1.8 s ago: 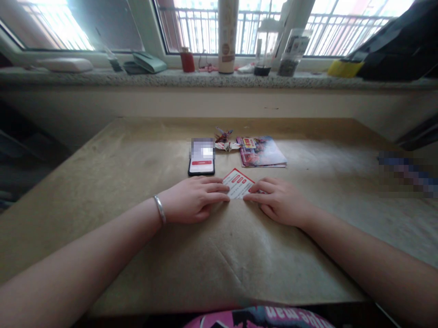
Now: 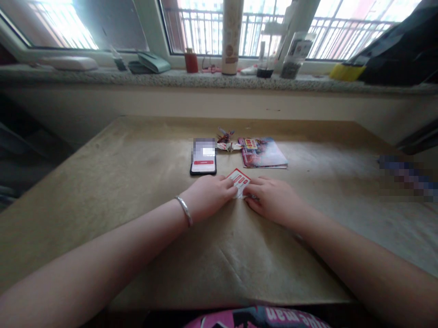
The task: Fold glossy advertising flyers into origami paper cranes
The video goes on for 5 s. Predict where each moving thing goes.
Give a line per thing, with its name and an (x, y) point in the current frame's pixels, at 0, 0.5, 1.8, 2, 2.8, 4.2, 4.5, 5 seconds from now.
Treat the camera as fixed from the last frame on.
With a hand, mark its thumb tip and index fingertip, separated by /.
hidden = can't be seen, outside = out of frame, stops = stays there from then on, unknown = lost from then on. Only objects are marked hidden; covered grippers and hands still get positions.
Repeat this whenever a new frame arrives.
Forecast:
square glossy flyer sheet: (239, 186) (239, 186) (244, 180) (244, 181) (242, 179) (246, 181) (249, 181) (254, 182)
left hand: (230, 197)/(233, 195) (233, 197)/(236, 196) (238, 188)/(232, 190) (237, 187)/(232, 188) (236, 187)/(231, 188) (230, 187)/(227, 189) (227, 186)/(223, 188) (225, 186)/(222, 189)
right hand: (249, 198)/(246, 198) (247, 197)/(245, 196) (260, 188)/(261, 192) (267, 186)/(267, 189) (272, 185)/(273, 185) (263, 188)/(263, 191) (268, 187)/(268, 191) (271, 187)/(271, 191)

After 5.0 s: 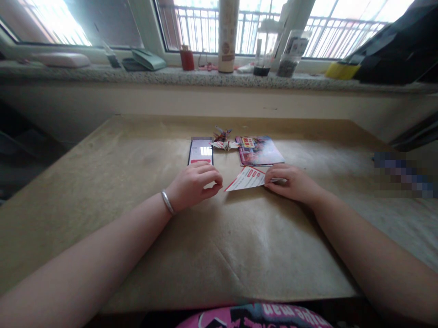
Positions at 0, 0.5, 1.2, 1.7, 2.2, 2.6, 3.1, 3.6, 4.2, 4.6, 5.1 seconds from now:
square glossy flyer sheet: (250, 179) (238, 184) (236, 186) (242, 194) (239, 194) (238, 190) (240, 186) (249, 189) stops
left hand: (221, 183)/(218, 187) (230, 192)/(231, 182) (232, 197)/(232, 179) (229, 200)/(236, 187) (231, 201)/(232, 192) (232, 194)/(228, 192) (228, 189)/(224, 190) (232, 202)/(238, 195) (231, 200)/(238, 195) (228, 198)/(238, 196) (227, 197)/(228, 197)
right hand: (267, 185)/(267, 188) (248, 190)/(246, 192) (249, 188)/(245, 184) (243, 200)/(232, 187) (243, 207)/(240, 195) (242, 205)/(242, 201) (245, 197)/(248, 199) (259, 186)/(266, 188) (267, 187)/(277, 191) (268, 185)/(274, 183) (254, 195)/(240, 186)

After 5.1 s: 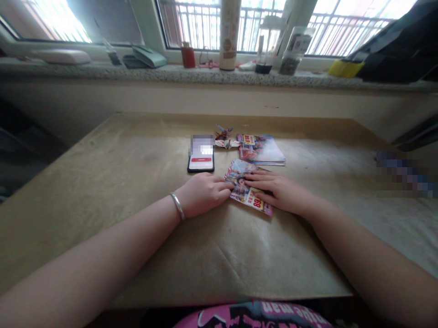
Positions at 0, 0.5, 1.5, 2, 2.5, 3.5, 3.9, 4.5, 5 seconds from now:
square glossy flyer sheet: (248, 187) (247, 183) (250, 195) (250, 199) stops
left hand: (228, 195)/(229, 195) (220, 191)/(218, 192) (230, 201)/(241, 196) (229, 203)/(241, 193) (226, 203)/(238, 201) (230, 198)/(239, 195) (233, 198)/(239, 194) (233, 197)/(240, 194) (233, 200)/(241, 194)
right hand: (255, 194)/(241, 185) (267, 192)/(254, 193) (280, 204)/(278, 207) (270, 197)/(267, 199) (258, 187)/(266, 192) (251, 183)/(249, 183) (251, 183)/(245, 182) (250, 186)/(245, 181) (250, 191)/(245, 184)

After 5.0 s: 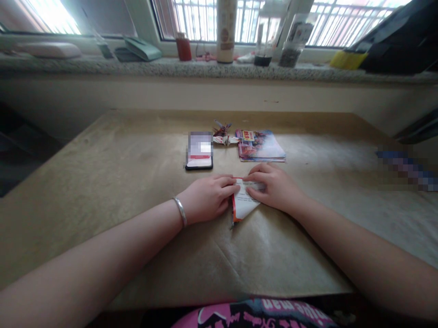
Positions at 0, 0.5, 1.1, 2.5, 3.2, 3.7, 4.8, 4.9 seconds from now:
right hand: (249, 189)/(244, 182) (253, 193)/(249, 188) (257, 198)/(254, 184) (268, 189)/(276, 181) (274, 184)/(281, 182) (278, 181)/(283, 182) (259, 193)/(262, 182) (259, 197)/(261, 182)

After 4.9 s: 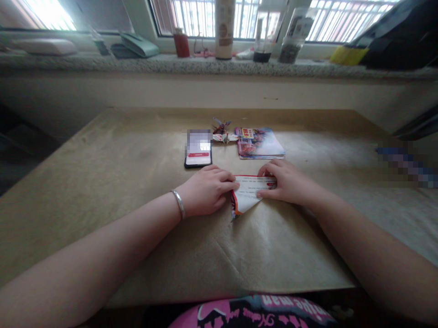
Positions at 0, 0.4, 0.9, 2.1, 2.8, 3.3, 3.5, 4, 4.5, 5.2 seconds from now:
square glossy flyer sheet: (249, 191) (249, 193) (248, 194) (245, 197) (243, 199) (247, 195) (247, 194) (240, 184) (238, 182) (237, 176)
left hand: (227, 195)/(240, 189) (226, 195)/(240, 188) (226, 195)/(240, 188) (227, 196)/(240, 188) (226, 196)/(240, 188) (224, 196)/(238, 188) (230, 197)/(238, 188) (236, 208)/(240, 188) (231, 195)/(229, 193) (236, 185)/(230, 186)
right hand: (258, 194)/(260, 179) (256, 197)/(258, 179) (253, 199)/(257, 178) (237, 225)/(241, 185) (232, 235)/(233, 187) (250, 208)/(254, 179) (253, 201)/(256, 174) (251, 192)/(246, 185) (249, 196)/(241, 189) (243, 184)/(244, 188)

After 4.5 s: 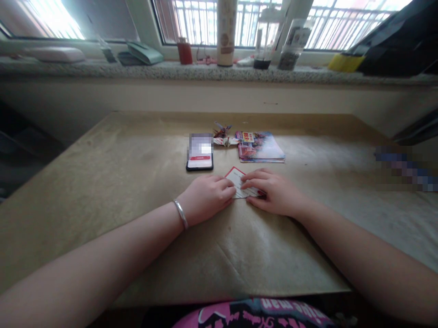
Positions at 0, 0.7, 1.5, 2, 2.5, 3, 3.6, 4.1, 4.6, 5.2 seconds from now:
square glossy flyer sheet: (239, 185) (239, 180) (240, 178) (237, 174) (238, 175) (239, 176) (240, 177) (246, 175) (249, 175) (248, 179)
left hand: (232, 198)/(231, 196) (237, 188)/(232, 189) (233, 184)/(229, 185) (228, 177)/(224, 180) (229, 181)/(224, 183) (235, 185)/(231, 186) (232, 184)/(226, 187) (225, 182)/(221, 185) (222, 183)/(218, 186) (226, 184)/(222, 187)
right hand: (250, 199)/(242, 193) (244, 188)/(245, 191) (256, 185)/(256, 188) (266, 179)/(266, 181) (275, 174)/(276, 176) (246, 185)/(248, 187) (252, 185)/(252, 187) (264, 180)/(264, 183) (268, 181)/(267, 183) (264, 183)/(264, 186)

